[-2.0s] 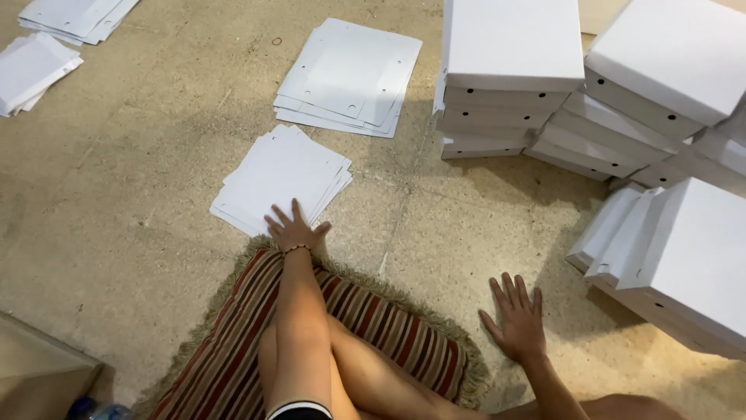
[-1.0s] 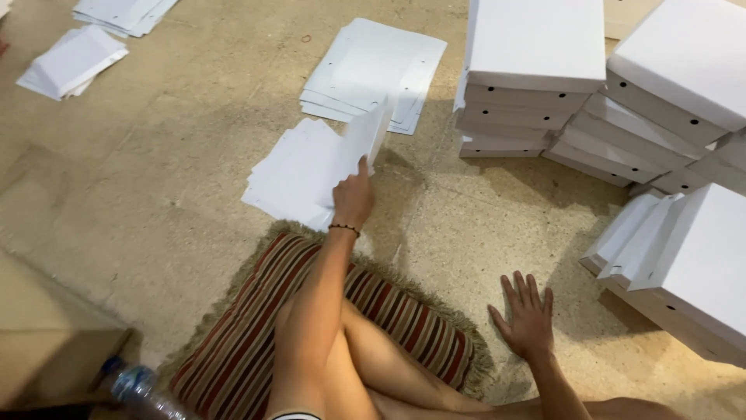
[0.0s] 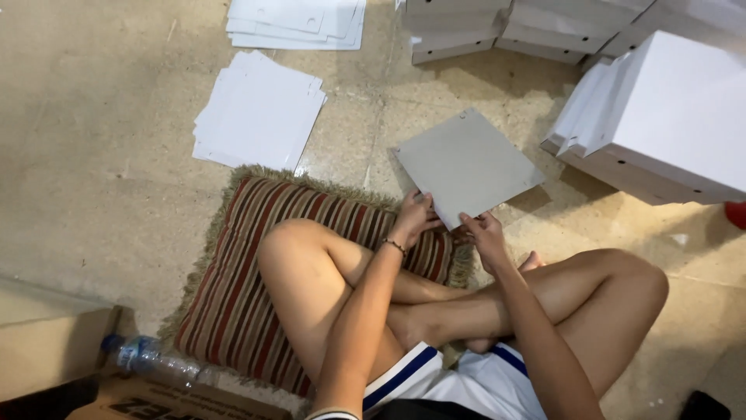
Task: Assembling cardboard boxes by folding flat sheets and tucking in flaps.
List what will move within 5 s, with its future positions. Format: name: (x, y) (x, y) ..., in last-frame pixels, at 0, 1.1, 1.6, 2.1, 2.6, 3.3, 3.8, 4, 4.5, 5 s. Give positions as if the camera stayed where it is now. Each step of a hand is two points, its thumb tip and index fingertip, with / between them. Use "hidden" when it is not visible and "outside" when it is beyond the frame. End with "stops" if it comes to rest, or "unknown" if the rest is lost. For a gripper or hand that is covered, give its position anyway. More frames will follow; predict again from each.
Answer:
white and gray cardboard lid sheet: (469, 167) (465, 154) (450, 156) (448, 156) (440, 154) (438, 154) (440, 158) (441, 156) (444, 158) (439, 148)
left hand: (426, 192)/(420, 186) (456, 211)/(459, 206) (460, 217)/(459, 205) (459, 219)/(459, 211) (458, 216)/(460, 211) (459, 218)/(459, 214) (457, 220)/(457, 218) (459, 220)/(459, 218) stops

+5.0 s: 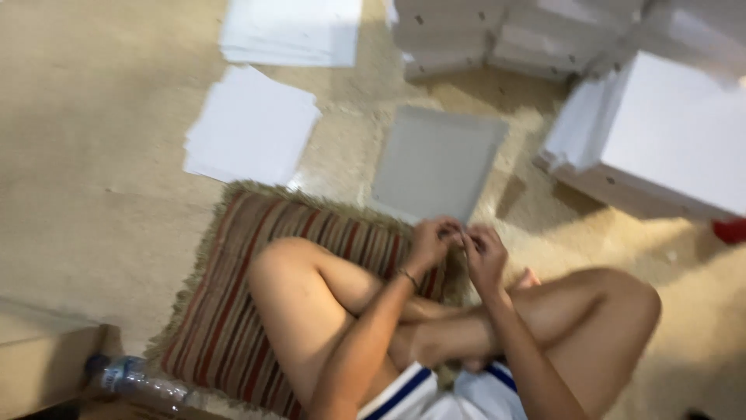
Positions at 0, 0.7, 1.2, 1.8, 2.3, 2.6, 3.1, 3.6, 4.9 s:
white and gray cardboard lid sheet: (438, 165) (431, 177) (438, 183) (445, 192) (446, 192) (453, 189) (462, 187) (454, 180) (447, 211)
left hand: (458, 236)/(461, 229) (460, 241)/(455, 244) (422, 238)/(424, 246) (456, 237)/(460, 222) (495, 251)/(488, 240) (493, 235)/(490, 242) (491, 229)/(492, 225) (476, 208)/(487, 195) (498, 229)/(498, 214)
right hand: (464, 232)/(465, 234) (474, 240)/(461, 237) (503, 222)/(523, 224) (508, 229)/(513, 220) (510, 237)/(508, 241) (519, 239)/(516, 236) (517, 232)/(522, 227) (488, 224)/(496, 208) (512, 223)/(516, 220)

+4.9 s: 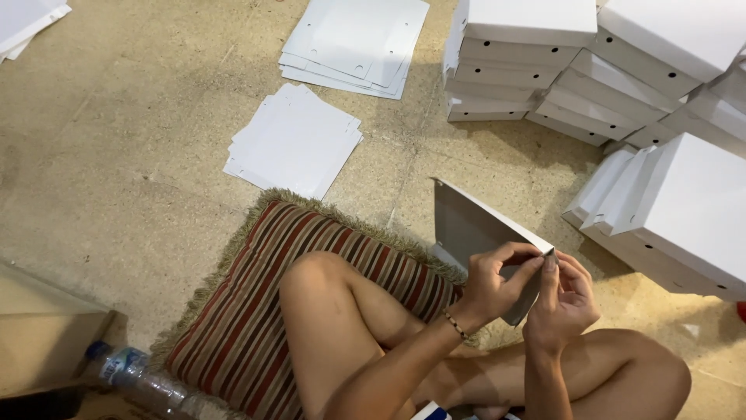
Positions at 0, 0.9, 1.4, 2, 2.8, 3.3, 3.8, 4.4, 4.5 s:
white and gray cardboard lid sheet: (487, 243) (497, 234) (497, 220) (527, 200) (509, 212) stops
left hand: (539, 266)/(540, 252) (545, 261)/(552, 250) (562, 270)/(570, 260) (553, 286)/(559, 291) (534, 265)/(531, 244) (534, 267)/(525, 258) (524, 261)/(523, 256) (530, 266)/(528, 262) (527, 267)/(525, 263)
right hand: (549, 263)/(552, 261) (553, 265)/(552, 260) (542, 273)/(554, 239) (612, 271)/(639, 244) (525, 276)/(527, 261) (545, 263)/(540, 263) (534, 269)/(534, 266) (533, 276)/(537, 273) (530, 278)/(536, 275)

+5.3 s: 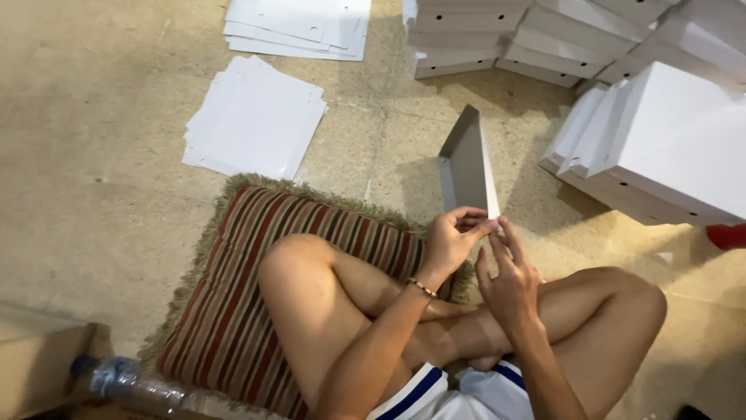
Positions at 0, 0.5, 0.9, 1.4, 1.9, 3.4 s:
white and gray cardboard lid sheet: (471, 173) (470, 205) (485, 225) (471, 225) (468, 221) (515, 226)
left hand: (497, 224)/(488, 217) (496, 260)/(491, 253) (515, 292)/(508, 273) (477, 207)/(473, 197) (492, 213)/(487, 203) (463, 205)/(472, 196)
right hand: (486, 252)/(490, 229) (508, 254)/(510, 245) (513, 209)/(517, 202) (497, 222)/(500, 211) (498, 212)/(499, 205) (562, 272)/(566, 276)

